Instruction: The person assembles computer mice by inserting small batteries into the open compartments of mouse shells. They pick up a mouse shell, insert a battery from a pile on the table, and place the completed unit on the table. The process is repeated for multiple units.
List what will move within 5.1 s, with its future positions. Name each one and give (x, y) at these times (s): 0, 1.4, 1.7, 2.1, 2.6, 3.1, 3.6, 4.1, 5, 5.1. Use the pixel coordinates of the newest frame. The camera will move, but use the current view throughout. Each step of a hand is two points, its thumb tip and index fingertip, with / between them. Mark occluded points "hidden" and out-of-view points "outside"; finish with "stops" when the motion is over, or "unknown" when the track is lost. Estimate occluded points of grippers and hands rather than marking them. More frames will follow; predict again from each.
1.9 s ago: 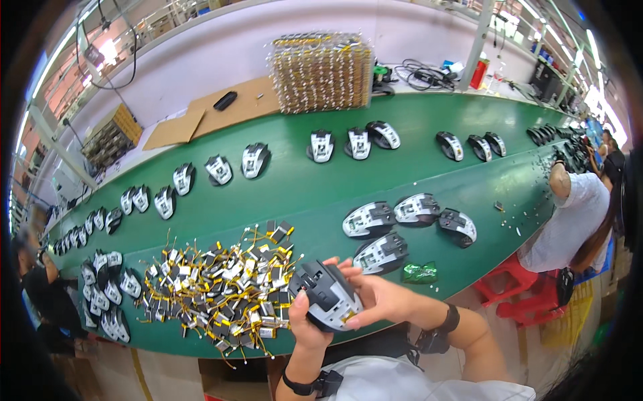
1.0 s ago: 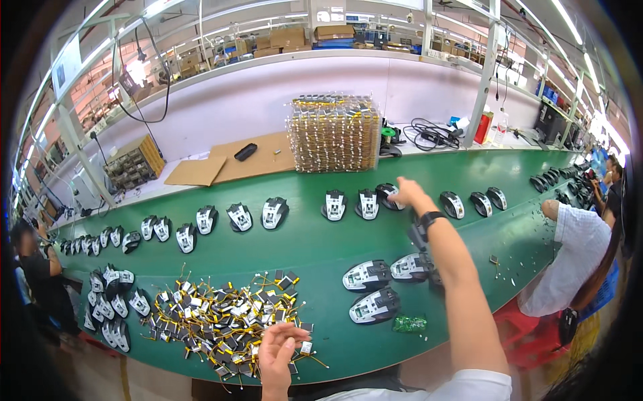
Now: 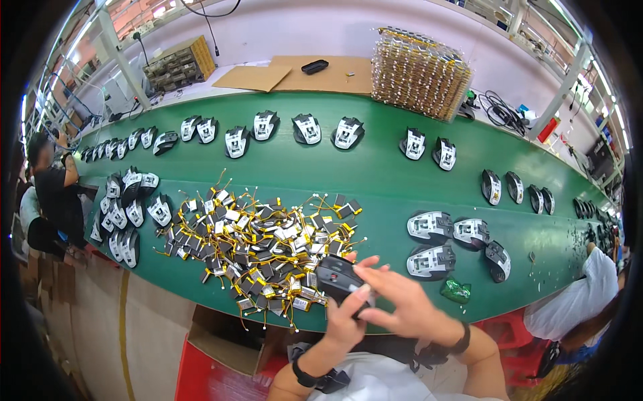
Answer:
black and silver mouse shell: (343, 282) (365, 290) (363, 284) (374, 288) (380, 295) (377, 296) (368, 292) (368, 294) (362, 293) (362, 293)
left hand: (361, 292)/(353, 254) (347, 296)/(362, 259) (343, 293)/(359, 256) (351, 323)/(353, 253) (362, 343)/(352, 264) (360, 343)/(351, 264) (348, 337)/(343, 259) (351, 337)/(341, 262) (346, 334)/(337, 260) (345, 333)/(337, 260)
right hand: (364, 309)/(361, 274) (390, 287)/(386, 273) (397, 289)/(394, 289) (375, 313)/(377, 312) (368, 318)/(369, 317) (365, 317)/(366, 316) (362, 315)/(361, 314) (360, 312)/(359, 312) (359, 308)/(363, 305) (360, 309)/(362, 307)

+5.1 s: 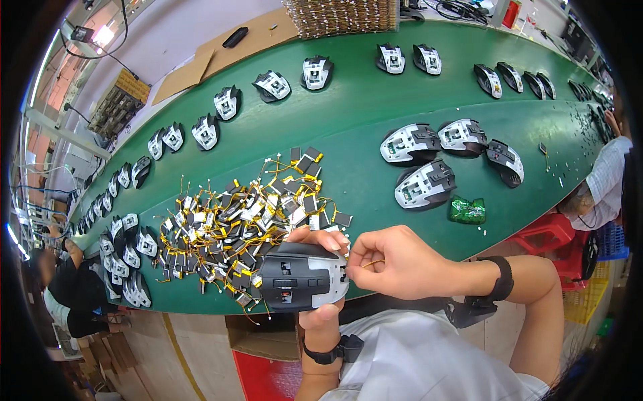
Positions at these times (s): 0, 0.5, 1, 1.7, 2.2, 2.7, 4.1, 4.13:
black and silver mouse shell: (303, 277) (306, 278) (308, 279) (320, 248) (338, 234) (345, 236) (350, 240) (352, 240)
small silver battery with yellow tape and wires: hidden hidden hidden (408, 269) (379, 256) (376, 252) (377, 266) (378, 267)
left hand: (331, 316)/(299, 227) (332, 318)/(304, 230) (322, 327)/(308, 233) (316, 275)/(333, 199) (326, 243)/(343, 197) (325, 235)/(356, 203) (336, 243)/(369, 209) (337, 244)/(369, 209)
right hand: (353, 273)/(358, 268) (354, 278)/(359, 274) (356, 281)/(362, 272) (402, 278)/(398, 252) (386, 255)/(384, 240) (403, 265)/(384, 251) (402, 275)/(387, 266) (401, 274)/(386, 266)

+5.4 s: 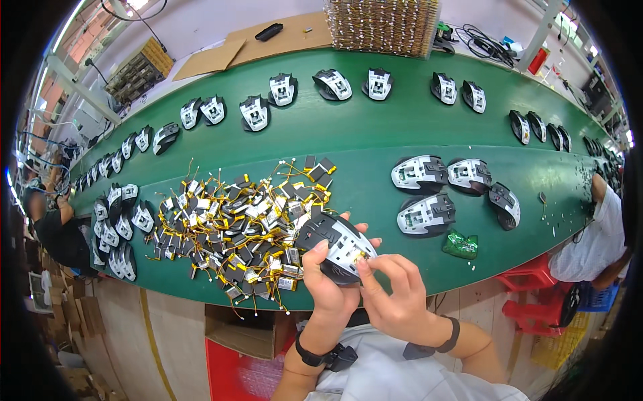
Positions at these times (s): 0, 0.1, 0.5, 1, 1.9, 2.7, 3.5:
black and silver mouse shell: (337, 248) (335, 248) (342, 248) (343, 247) (476, 122) (513, 128) (513, 128)
black and silver mouse shell: (443, 87) (443, 87) (443, 87) (443, 87) (443, 87) (425, 105) (295, 275)
left hand: (317, 245)/(347, 216) (318, 245)/(343, 216) (326, 247)/(353, 218) (328, 248)/(355, 218) (365, 258)/(364, 205) (341, 238)/(329, 204) (268, 286)/(296, 238)
right hand: (370, 286)/(360, 263) (377, 286)/(366, 264) (383, 283)/(368, 270) (391, 295)/(373, 285) (460, 142)/(461, 106) (431, 105)/(422, 83) (295, 168)/(300, 162)

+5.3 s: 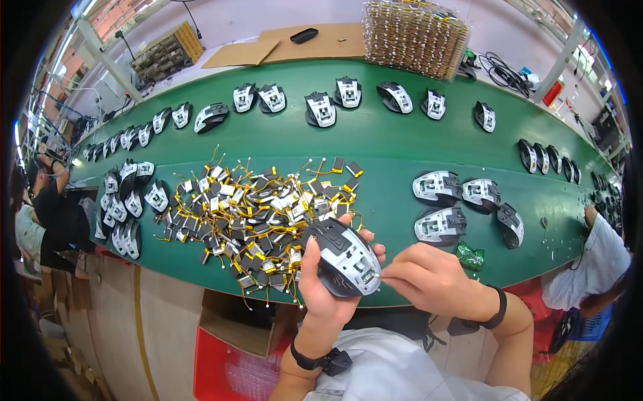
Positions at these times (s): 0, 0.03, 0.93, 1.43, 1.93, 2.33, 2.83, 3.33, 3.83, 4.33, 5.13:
black and silver mouse shell: (342, 258) (341, 258) (352, 263) (348, 256) (357, 254) (359, 251) (356, 249) (352, 248) (352, 244) (370, 249) (374, 246)
small silver battery with yellow tape and wires: hidden hidden hidden hidden hidden (433, 256) (403, 273) (382, 276) (376, 278) (388, 273) (388, 271)
left hand: (305, 240)/(347, 217) (305, 240)/(347, 217) (325, 241)/(360, 226) (311, 238)/(353, 223) (322, 248)/(363, 217) (324, 243)/(366, 214) (324, 249)/(359, 213) (326, 275)/(344, 209) (317, 259)/(349, 207) (333, 237)/(382, 219) (336, 233)/(381, 217)
right hand: (389, 280)/(389, 272) (390, 281)/(390, 274) (402, 293)/(387, 283) (398, 296)/(391, 284) (396, 297)/(392, 287) (415, 263)/(434, 235) (405, 266)/(403, 239) (381, 275)/(389, 272) (378, 294)/(384, 275) (388, 280)/(393, 263) (398, 285)/(402, 273)

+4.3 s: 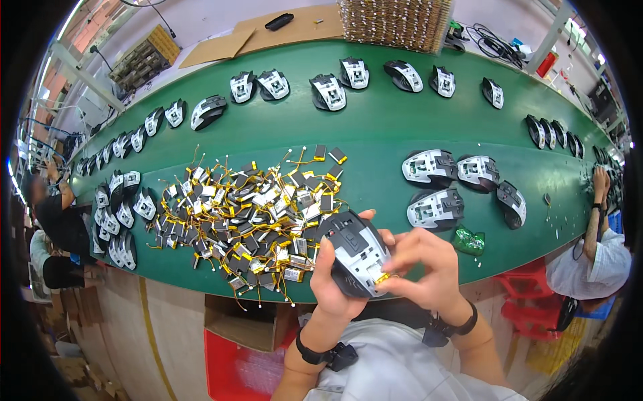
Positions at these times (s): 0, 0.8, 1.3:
black and silver mouse shell: (355, 254) (357, 251) (340, 249)
small silver battery with yellow tape and wires: (379, 275) (378, 273) (364, 259)
left hand: (315, 241)/(370, 214) (317, 236)/(370, 211) (296, 240)/(338, 207)
right hand: (379, 282)/(383, 264) (390, 287)/(393, 275) (376, 273)/(378, 259)

